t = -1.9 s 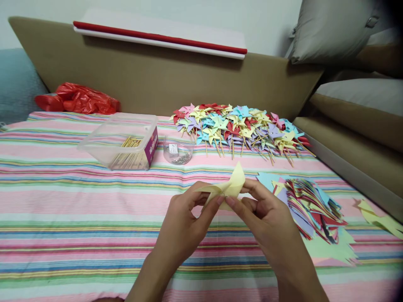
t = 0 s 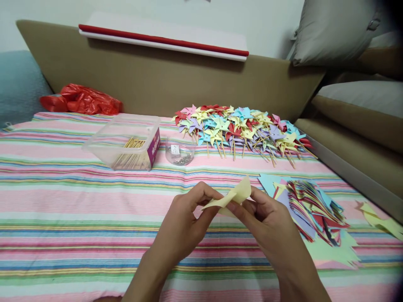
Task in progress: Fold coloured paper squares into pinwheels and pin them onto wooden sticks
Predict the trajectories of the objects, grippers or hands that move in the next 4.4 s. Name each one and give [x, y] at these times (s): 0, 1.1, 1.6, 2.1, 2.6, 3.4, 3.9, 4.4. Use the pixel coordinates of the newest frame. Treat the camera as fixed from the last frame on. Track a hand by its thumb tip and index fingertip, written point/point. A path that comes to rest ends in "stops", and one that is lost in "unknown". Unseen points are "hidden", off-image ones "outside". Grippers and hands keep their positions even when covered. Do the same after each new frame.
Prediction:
yellow paper pinwheel: [230, 196] [227, 197] [223, 205] [221, 202] [199, 201] [216, 210] [217, 191] [200, 198]
left hand: [220, 202]/[224, 206] [217, 200]/[226, 206] [208, 201]/[222, 198] [209, 200]/[219, 200] [193, 207]/[195, 202] [194, 215]/[206, 204] [117, 135]/[116, 138] unknown
right hand: [228, 200]/[229, 200] [228, 196]/[230, 205] [235, 202]/[229, 200] [229, 201]/[225, 201] [196, 210]/[197, 200] [217, 222]/[223, 224] [222, 200]/[223, 200] [207, 199]/[200, 201]

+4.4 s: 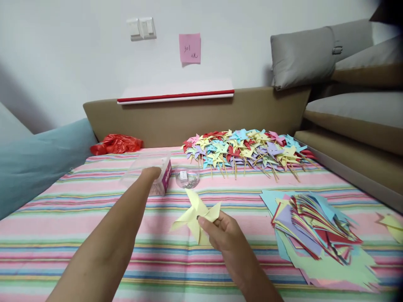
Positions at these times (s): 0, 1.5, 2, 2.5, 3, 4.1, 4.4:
yellow paper pinwheel: [197, 216] [213, 210] [200, 239] [202, 240] [201, 237] [179, 203] [175, 196]
wooden stick: hidden [190, 218] [197, 227] [201, 227] hidden [182, 235] [182, 226]
right hand: [200, 215]/[199, 218] [213, 215]/[220, 226] [204, 237]/[198, 237] [206, 236]/[200, 236] [205, 234]/[202, 233] [183, 255]/[193, 273] [188, 247]/[193, 265]

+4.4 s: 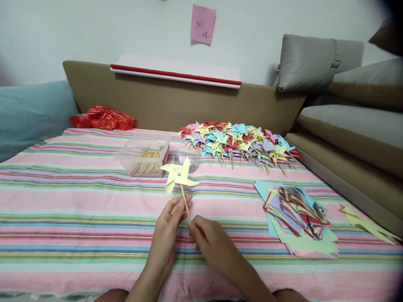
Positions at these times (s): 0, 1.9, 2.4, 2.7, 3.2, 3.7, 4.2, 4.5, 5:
light blue pinwheel paper: hidden hidden hidden hidden [280, 163] [213, 190] [198, 179] [202, 181] [210, 182]
right hand: [193, 223]/[197, 239] [297, 189]/[297, 192] [298, 186]/[293, 192] [296, 187]/[298, 191] [295, 161]/[284, 157] [227, 181]/[221, 175] [209, 196]/[206, 190] [217, 187]/[211, 191] [217, 187]/[218, 190]

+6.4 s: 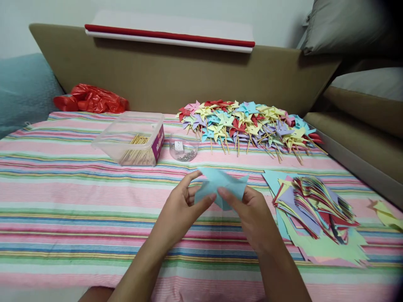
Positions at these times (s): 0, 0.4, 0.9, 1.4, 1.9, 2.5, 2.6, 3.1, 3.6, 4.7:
light blue pinwheel paper: [220, 187] [222, 176] [203, 176] [198, 171] [209, 174] [211, 174] [211, 174] [209, 174] [209, 174] [223, 182]
left hand: [217, 193]/[208, 172] [219, 188]/[220, 188] [200, 178]/[199, 189] [197, 177]/[194, 190] [210, 183]/[206, 195] [213, 185]/[209, 196] [213, 186]/[207, 197] [212, 183]/[205, 198] [211, 182]/[208, 194] [203, 178]/[211, 178]
right hand: [220, 187]/[216, 186] [223, 179]/[221, 178] [220, 182]/[220, 171] [208, 190]/[204, 192] [215, 185]/[216, 189] [215, 185]/[218, 191] [215, 185]/[218, 191] [215, 185]/[216, 190] [213, 186]/[217, 185] [223, 186]/[217, 186]

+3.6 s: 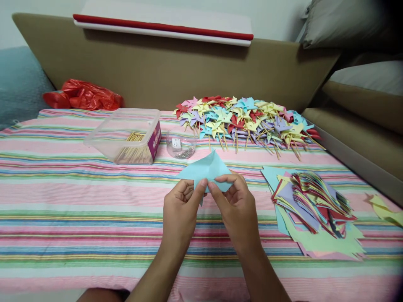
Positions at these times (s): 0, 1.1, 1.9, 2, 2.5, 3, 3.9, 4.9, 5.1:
light blue pinwheel paper: [207, 171] [221, 180] [211, 176] [205, 174] [197, 172] [206, 174] [208, 176] [220, 180] [221, 176]
left hand: [209, 180]/[207, 191] [201, 176]/[209, 175] [208, 180]/[206, 185] [201, 176]/[201, 181] [197, 176]/[194, 185] [206, 181]/[202, 189] [207, 179]/[199, 194] [219, 192]/[213, 186] [218, 186]/[211, 180]
right hand: [211, 184]/[215, 182] [221, 183]/[216, 184] [211, 182]/[210, 176] [219, 180]/[218, 168] [209, 188]/[204, 189] [212, 183]/[213, 188] [228, 177]/[240, 169] [220, 183]/[218, 184] [221, 178]/[219, 177]

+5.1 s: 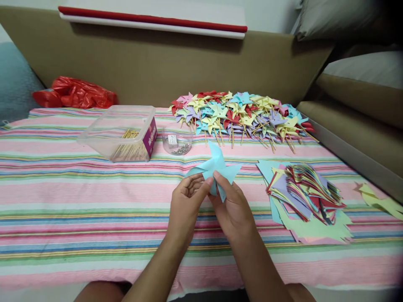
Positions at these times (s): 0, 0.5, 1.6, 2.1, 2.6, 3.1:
light blue pinwheel paper: [215, 169] [196, 170] [204, 174] [205, 173] [196, 172] [176, 182]
left hand: [213, 179]/[207, 174] [193, 169]/[194, 175] [205, 176]/[203, 189] [206, 175]/[201, 188] [195, 170]/[194, 182] [167, 172]/[181, 188]
right hand: [215, 171]/[214, 171] [217, 172]/[217, 160] [208, 178]/[211, 181] [208, 178]/[211, 182] [223, 184]/[224, 172] [178, 139]/[177, 140]

